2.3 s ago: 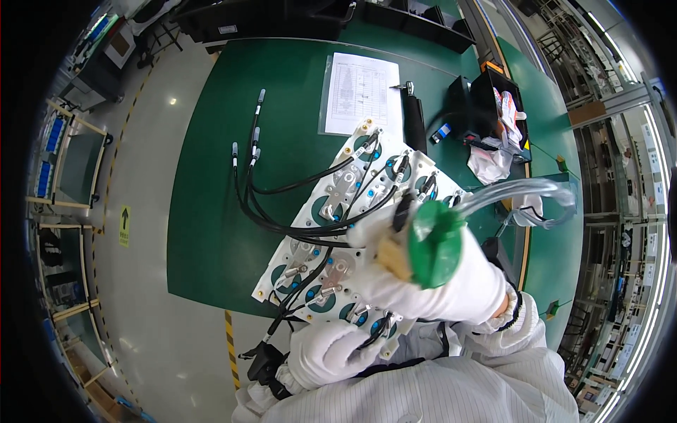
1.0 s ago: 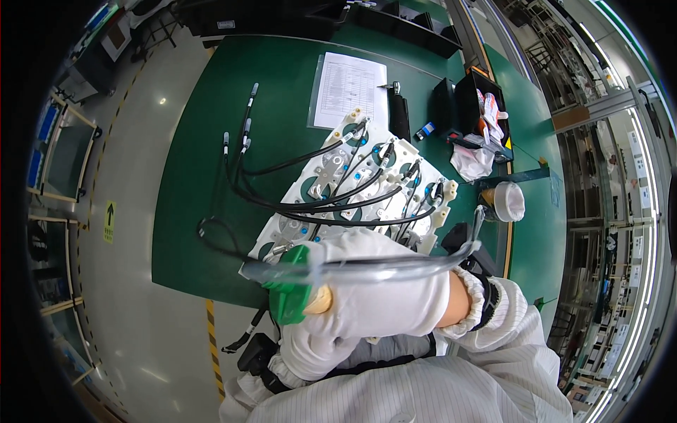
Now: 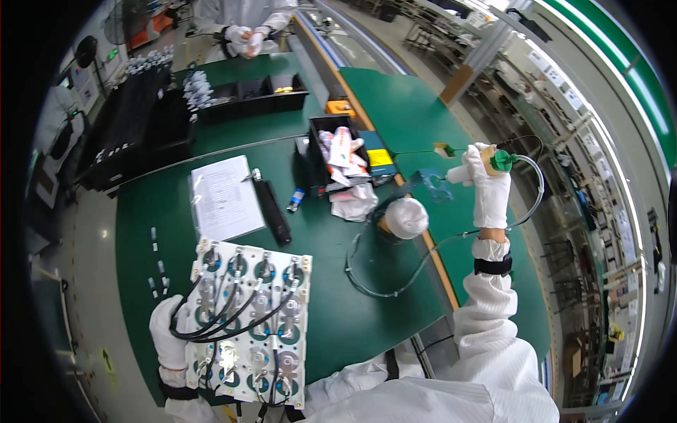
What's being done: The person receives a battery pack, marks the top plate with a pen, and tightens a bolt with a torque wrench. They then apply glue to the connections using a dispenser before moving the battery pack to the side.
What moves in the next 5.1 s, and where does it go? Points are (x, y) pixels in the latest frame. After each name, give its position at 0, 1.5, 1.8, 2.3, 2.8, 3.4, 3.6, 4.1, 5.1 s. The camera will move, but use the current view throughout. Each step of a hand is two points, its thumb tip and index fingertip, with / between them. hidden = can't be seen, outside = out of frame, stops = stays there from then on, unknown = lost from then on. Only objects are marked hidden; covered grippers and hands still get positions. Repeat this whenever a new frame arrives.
battery pack with blue cells, white plates and black cables: (250, 320) (230, 329) (201, 313) (209, 302) (234, 331) (258, 320) stops
tape-wrapped glue dispenser with green cap and hose: (484, 162) (442, 174) stops
left hand: (184, 312)/(175, 298) (195, 384)/(181, 356) (165, 344)/(154, 326) (222, 375)/(193, 353) (196, 373)/(186, 360) (109, 350)/(92, 330) (218, 307)/(210, 303) (248, 293)/(242, 295) (236, 325)/(235, 319)
right hand: (470, 149)/(474, 147) (263, 309)/(273, 278) (230, 271)/(257, 267) (274, 314)/(275, 281) (261, 285)/(270, 282) (286, 266)/(290, 240) (268, 282)/(256, 250) (257, 284)/(251, 264) (257, 287)/(239, 269)

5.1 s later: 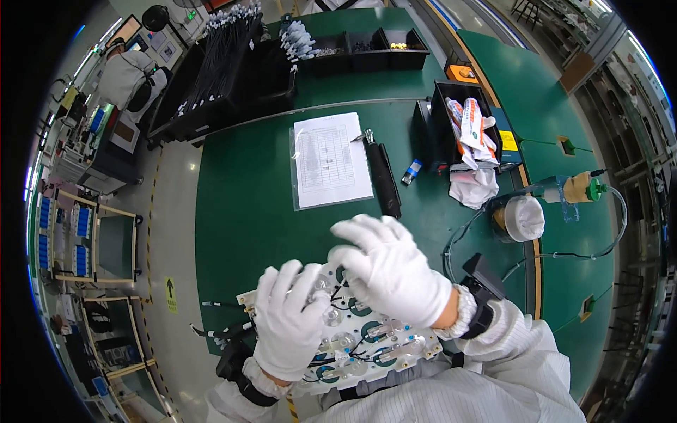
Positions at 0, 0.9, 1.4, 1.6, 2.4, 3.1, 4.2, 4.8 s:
left hand: (321, 309)/(321, 303) (383, 334)/(347, 298) (390, 321)/(351, 307) (363, 329)/(337, 311) (327, 300)/(322, 294) (370, 342)/(361, 339) (337, 323)/(318, 293) (333, 314)/(301, 282)
right hand: (354, 272)/(338, 253) (405, 307)/(412, 271) (397, 329)/(400, 296) (401, 307)/(406, 280) (353, 300)/(355, 296) (386, 330)/(379, 303) (325, 375)/(344, 369) (327, 404)/(313, 401)

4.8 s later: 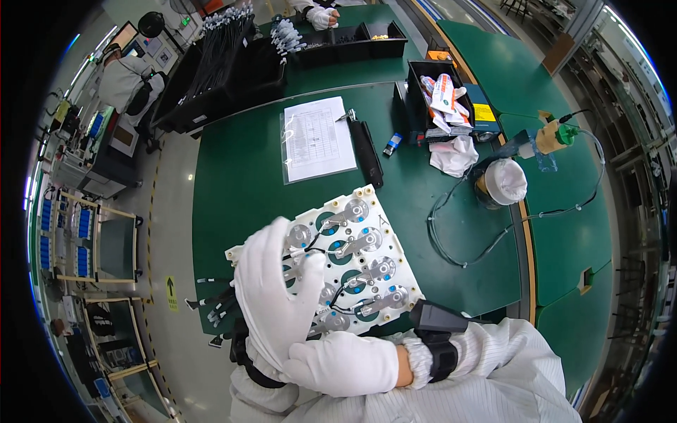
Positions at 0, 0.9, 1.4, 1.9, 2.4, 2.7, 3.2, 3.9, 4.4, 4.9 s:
tape-wrapped glue dispenser with green cap and hose: (548, 139) (548, 139) (548, 139) (548, 139) (548, 139) (548, 139) (548, 139) (548, 139) (586, 234) (357, 299)
left hand: (310, 261)/(280, 226) (325, 317)/(321, 305) (377, 339)/(351, 302) (382, 320)/(364, 304) (330, 323)/(321, 310) (326, 319)/(322, 317) (329, 316)/(324, 313) (244, 247)/(238, 231) (257, 239)/(258, 242) (257, 240)/(258, 244)
right hand: (310, 369)/(296, 364) (361, 280)/(353, 241) (362, 277)/(356, 241) (389, 272)/(381, 247) (357, 319)/(366, 305) (351, 310)/(349, 302) (352, 320)/(355, 314) (546, 150)/(556, 142) (557, 215)/(583, 182) (360, 311)/(329, 295)

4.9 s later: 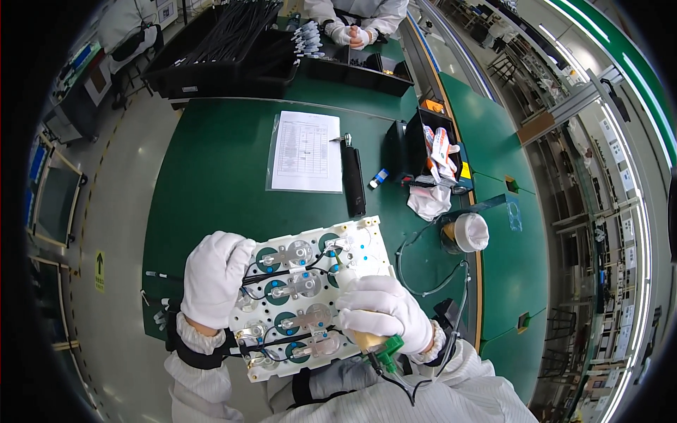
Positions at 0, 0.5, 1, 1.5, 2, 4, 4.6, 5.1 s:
tape-wrapped glue dispenser with green cap and hose: (365, 323) (357, 323) (355, 325) (439, 297) (416, 296) (380, 373) (450, 351) (433, 325)
left hand: (247, 245)/(244, 249) (247, 244)/(243, 248) (246, 242)/(241, 246) (248, 241)/(236, 246) (291, 237)/(271, 243) (302, 223)/(270, 236) (298, 222)/(268, 234) (298, 225)/(264, 235)
right hand: (354, 334)/(342, 318) (349, 331)/(331, 314) (347, 328)/(327, 314) (408, 298)/(436, 271) (385, 298)/(405, 277) (364, 377)/(369, 373) (415, 349)/(437, 332) (411, 331)/(420, 311)

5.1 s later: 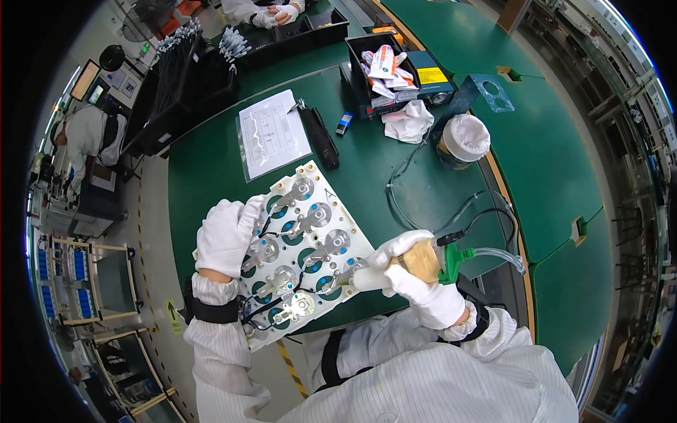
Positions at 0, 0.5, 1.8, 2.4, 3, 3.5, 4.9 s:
battery pack with blue cells, white plates and black cables: (288, 256) (289, 256) (308, 288) (308, 287) (299, 293) (294, 297) (299, 292)
tape-wrapped glue dispenser with green cap and hose: (413, 264) (412, 266) (407, 214) (406, 221) (331, 250) (314, 267) (418, 297)
left hand: (258, 202)/(242, 222) (256, 201)/(242, 223) (296, 299)/(257, 306) (302, 298)/(261, 316) (306, 297)/(267, 311) (301, 301)/(270, 311) (296, 285)/(258, 300)
right hand: (383, 276)/(391, 250) (377, 281)/(387, 252) (357, 248)/(361, 211) (358, 262)/(358, 223) (306, 306)/(298, 258) (312, 296)/(280, 290) (385, 328)/(390, 292)

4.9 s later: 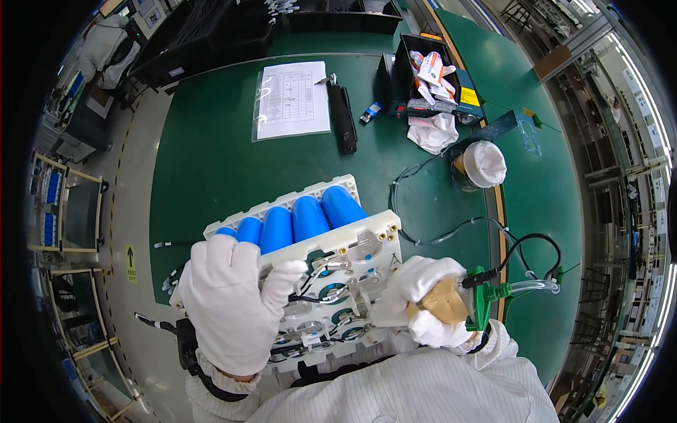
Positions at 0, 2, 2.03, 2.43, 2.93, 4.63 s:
battery pack with blue cells, white plates and black cables: (299, 273) (311, 266) (299, 266) (302, 240) (282, 234) (282, 234)
tape-wrapped glue dispenser with green cap and hose: (439, 302) (374, 297) (380, 284) (595, 135) (534, 119) (534, 119)
left hand: (302, 265)/(252, 273) (284, 251)/(249, 252) (283, 248)/(247, 248) (262, 172)/(237, 191) (174, 297)/(157, 267) (164, 222)/(173, 216)
right hand: (391, 329)/(410, 293) (350, 327)/(346, 296) (356, 319)/(353, 286) (576, 112)/(578, 112) (479, 195)/(510, 176) (354, 115)/(343, 117)

